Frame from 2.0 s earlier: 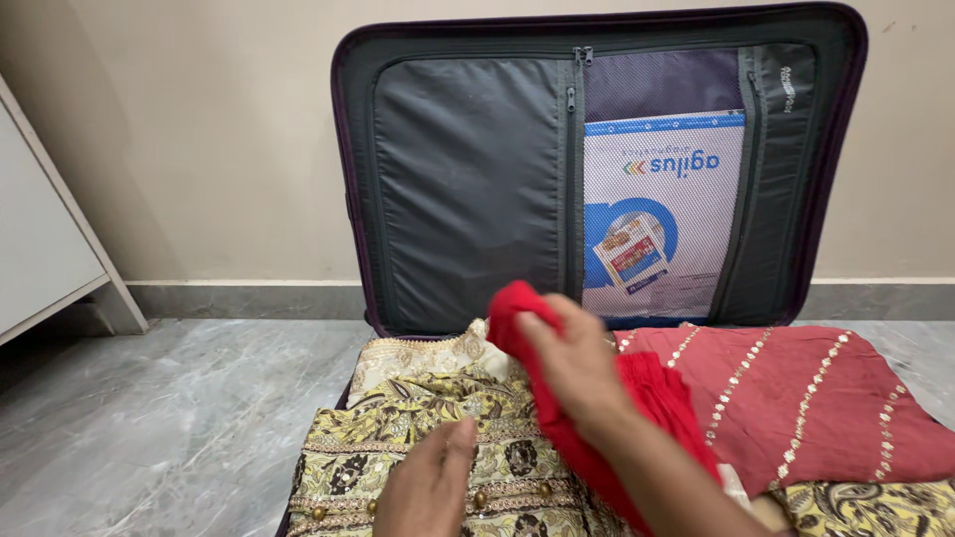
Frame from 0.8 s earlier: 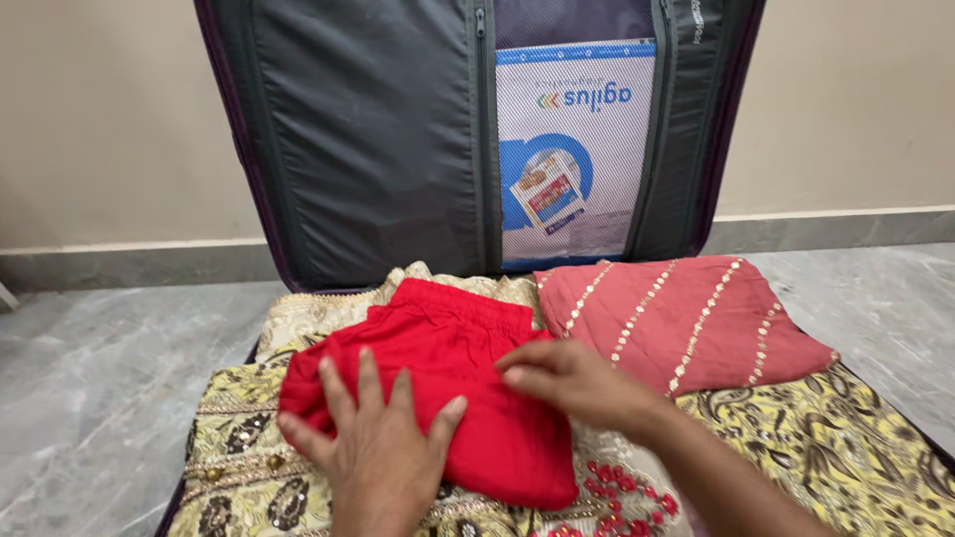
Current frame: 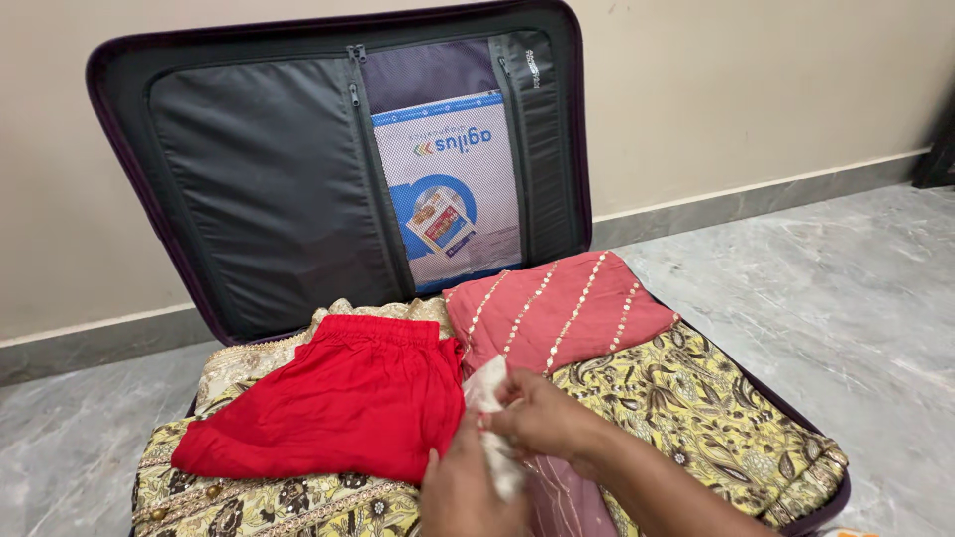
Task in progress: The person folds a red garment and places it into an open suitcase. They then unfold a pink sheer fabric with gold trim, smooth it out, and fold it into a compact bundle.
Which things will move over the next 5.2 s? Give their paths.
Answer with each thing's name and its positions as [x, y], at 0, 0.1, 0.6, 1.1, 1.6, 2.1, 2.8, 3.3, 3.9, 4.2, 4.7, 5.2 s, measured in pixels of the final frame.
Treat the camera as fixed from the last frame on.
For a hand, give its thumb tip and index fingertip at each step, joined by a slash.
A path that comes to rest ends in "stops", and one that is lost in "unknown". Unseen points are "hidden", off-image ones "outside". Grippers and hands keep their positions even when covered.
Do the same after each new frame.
cream cloth with red embroidery: [494, 425] [472, 461] [449, 462] [441, 469] [444, 516] [502, 463] [502, 463] hidden hidden hidden hidden hidden
pink sheer fabric with gold trim: [567, 500] [567, 500] [567, 500] [521, 485] [540, 436] [537, 305] [540, 286] [579, 281] [605, 293] [674, 327] [701, 414] hidden
left hand: [505, 487]/[463, 416] [477, 460]/[463, 410] [445, 460]/[451, 432] [439, 454]/[452, 431] [466, 445]/[479, 420] [324, 439]/[313, 459] [416, 427]/[398, 392] [499, 403]/[449, 286] [326, 110]/[310, 104] [316, 52]/[295, 51] outside unknown
right hand: [484, 423]/[492, 406] [478, 412]/[477, 402] outside/[501, 521] [524, 519]/[490, 504] [548, 354]/[523, 358] [569, 226]/[530, 216] [570, 226]/[543, 221] [564, 211]/[535, 208] [622, 174]/[600, 193] [704, 137]/[660, 166] [721, 24]/outside outside/[696, 40]

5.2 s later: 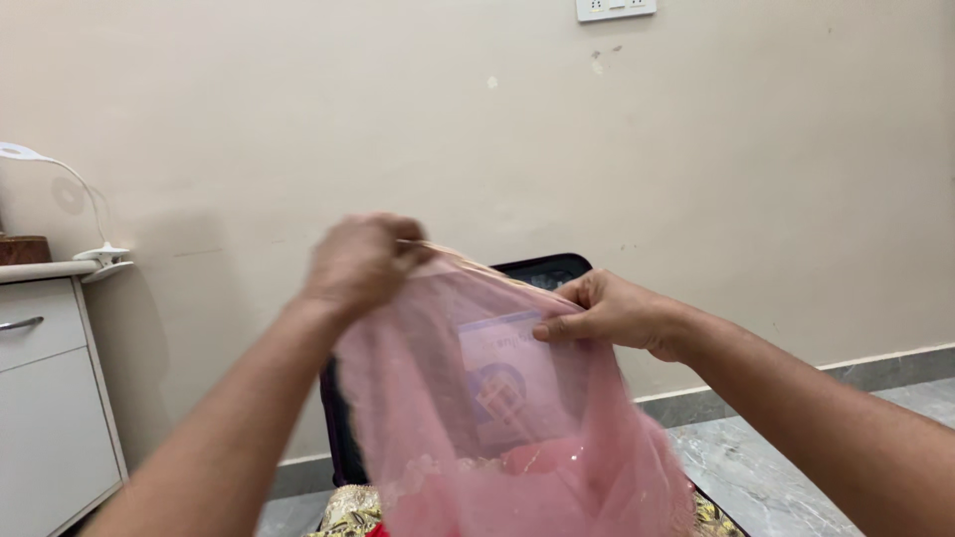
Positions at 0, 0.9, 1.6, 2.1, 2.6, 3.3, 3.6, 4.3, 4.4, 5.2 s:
pink sheer fabric with gold trim: [507, 418] [484, 392] [438, 363] [479, 393] [446, 353] [519, 390] [504, 379] [463, 353] [467, 354] [513, 377]
left hand: [429, 251]/[424, 245] [406, 283]/[359, 230] [343, 227]/[370, 216] [498, 319]/[479, 271] [281, 234]/[305, 227] [484, 356]/[467, 287] [469, 300]/[491, 305] [317, 294]/[328, 289] [309, 308]/[319, 302] [509, 243]/[502, 261]
right hand: [538, 334]/[537, 335] [569, 263]/[559, 267] [545, 322]/[544, 332] [495, 276]/[487, 286] [559, 321]/[560, 324] [528, 305]/[540, 314] [512, 313]/[519, 298] [638, 215]/[619, 223] [664, 196]/[646, 213] [507, 269]/[510, 269]

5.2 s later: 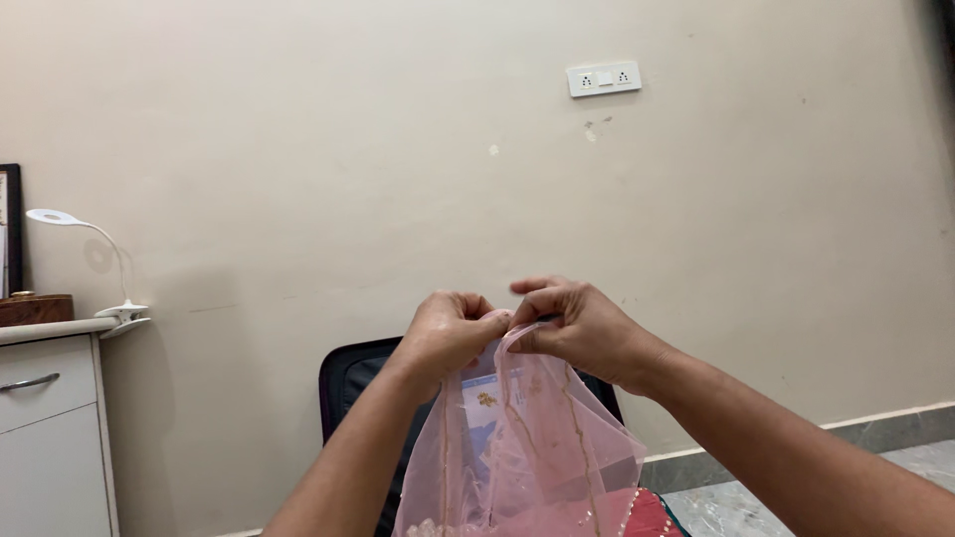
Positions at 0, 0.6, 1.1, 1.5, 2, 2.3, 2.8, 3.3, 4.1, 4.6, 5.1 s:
pink sheer fabric with gold trim: [519, 455] [558, 429] [547, 458] [526, 444] [574, 426] [519, 455] [528, 448] [575, 413] [520, 454] [586, 410] [538, 417]
left hand: [510, 315]/[504, 332] [424, 376]/[438, 375] [425, 353]/[426, 363] [483, 328]/[471, 327] [352, 418]/[347, 424] [483, 320]/[491, 334] [470, 345]/[469, 335] [316, 381]/[323, 366] [506, 324]/[509, 335] [360, 386]/[356, 396] [227, 315]/[237, 322]
right hand: [509, 341]/[512, 341] [608, 272]/[608, 275] [602, 276]/[603, 280] [520, 331]/[523, 332] [640, 252]/[646, 258] [503, 342]/[505, 342] [523, 316]/[530, 321] [668, 241]/[681, 246] [518, 347]/[527, 346] [652, 258]/[667, 260] [647, 300]/[659, 299]

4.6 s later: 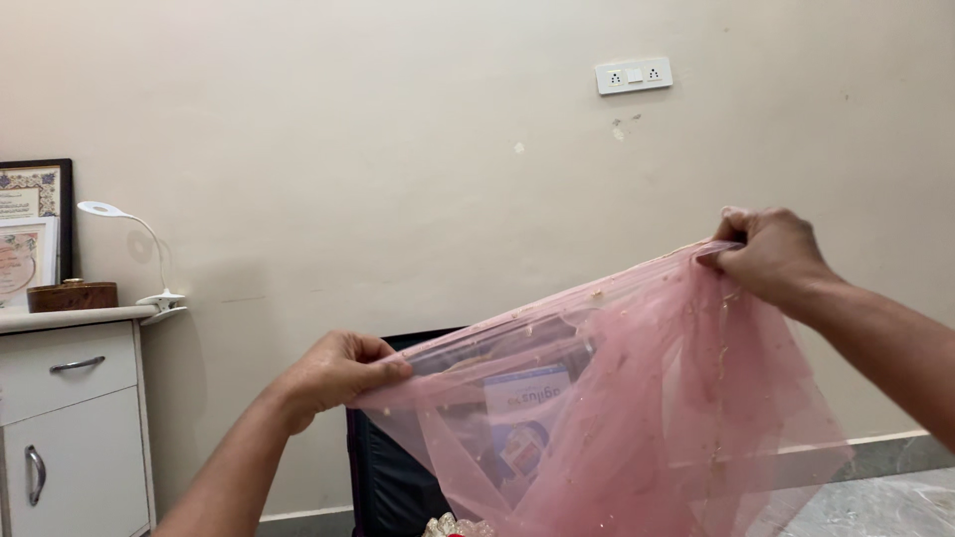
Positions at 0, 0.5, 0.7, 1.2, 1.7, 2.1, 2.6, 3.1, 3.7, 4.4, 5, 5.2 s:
pink sheer fabric with gold trim: [627, 403] [577, 406] [557, 415] [662, 421] [627, 407] [636, 380] [562, 433] [634, 408] [675, 387] [619, 280] [576, 391] [583, 394]
left hand: [408, 362]/[402, 372] [289, 290]/[297, 296] [219, 312]/[220, 309] [432, 404]/[417, 373] [479, 360]/[490, 361] [402, 360]/[397, 352] [541, 301]/[547, 303] [450, 336]/[444, 361] [552, 514]/[548, 490] [316, 11]/[307, 20] [540, 263]/[530, 267] [567, 246]/[555, 249]
right hand: [702, 255]/[718, 258] [694, 298]/[707, 298] [701, 307]/[715, 306] [657, 282]/[668, 284] [648, 250]/[657, 254] [748, 199]/[756, 205] [547, 329]/[552, 330] [666, 252]/[679, 251] [657, 225]/[669, 234] [665, 162]/[677, 149] [552, 258]/[554, 260] [568, 275]/[572, 276]

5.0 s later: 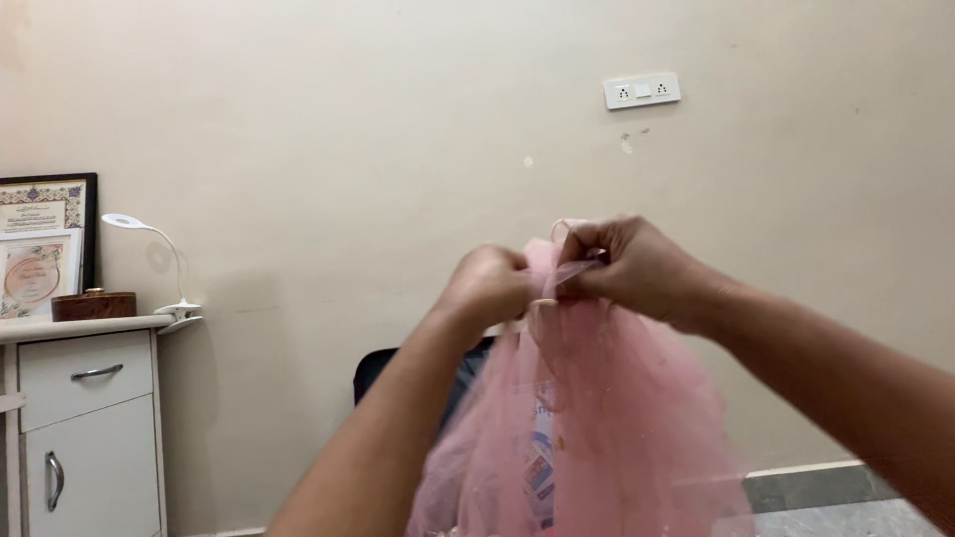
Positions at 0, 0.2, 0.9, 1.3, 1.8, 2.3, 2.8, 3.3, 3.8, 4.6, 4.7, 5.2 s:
pink sheer fabric with gold trim: [582, 418] [589, 421] [672, 393] [596, 428] [633, 415] [717, 405] [715, 420] [529, 479] [541, 500] outside outside outside
left hand: [545, 285]/[535, 289] [572, 269]/[560, 271] [449, 315]/[458, 321] [581, 288]/[572, 286] [504, 349]/[506, 340] [405, 393]/[408, 397] [345, 372]/[344, 389] [384, 338]/[386, 355] [539, 368]/[511, 345] [582, 502]/[589, 509] [589, 514]/[594, 526] [583, 531]/[593, 536]
right hand: [558, 281]/[560, 283] [573, 299]/[578, 299] [685, 236]/[689, 242] [568, 306]/[574, 309] [613, 280]/[621, 288] [736, 265]/[739, 270] [757, 274]/[764, 279] [499, 359]/[503, 353] [531, 380]/[541, 396] [584, 495]/[579, 501] [593, 504]/[588, 509] [602, 513]/[589, 523]

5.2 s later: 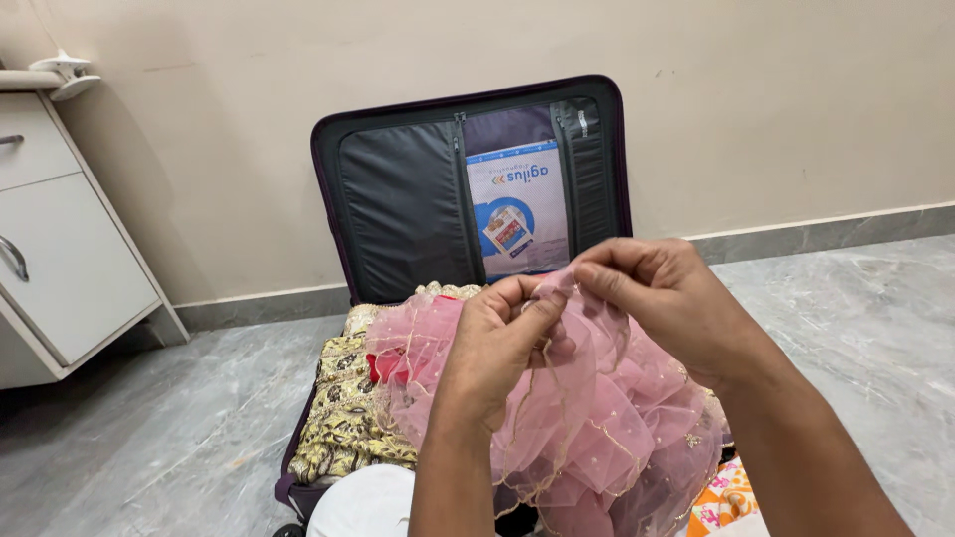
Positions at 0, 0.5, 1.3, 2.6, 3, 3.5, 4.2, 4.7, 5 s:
pink sheer fabric with gold trim: [575, 410] [574, 393] [554, 397] [553, 390] [566, 396] [561, 407] [576, 380] [588, 365] [588, 363]
left hand: [558, 292]/[567, 297] [560, 308]/[569, 291] [545, 316]/[545, 321] [541, 310]/[546, 305] [554, 314]/[555, 308] [577, 329]/[584, 321] [544, 327]/[544, 325] [553, 349]/[540, 347] [552, 349]/[523, 360]
right hand: [582, 274]/[566, 284] [605, 291]/[581, 295] [589, 320]/[584, 335] [595, 341]/[601, 343] [602, 330]/[607, 322] [605, 308]/[619, 295] [676, 230]/[653, 227] [685, 215]/[665, 208] [705, 207]/[682, 201]

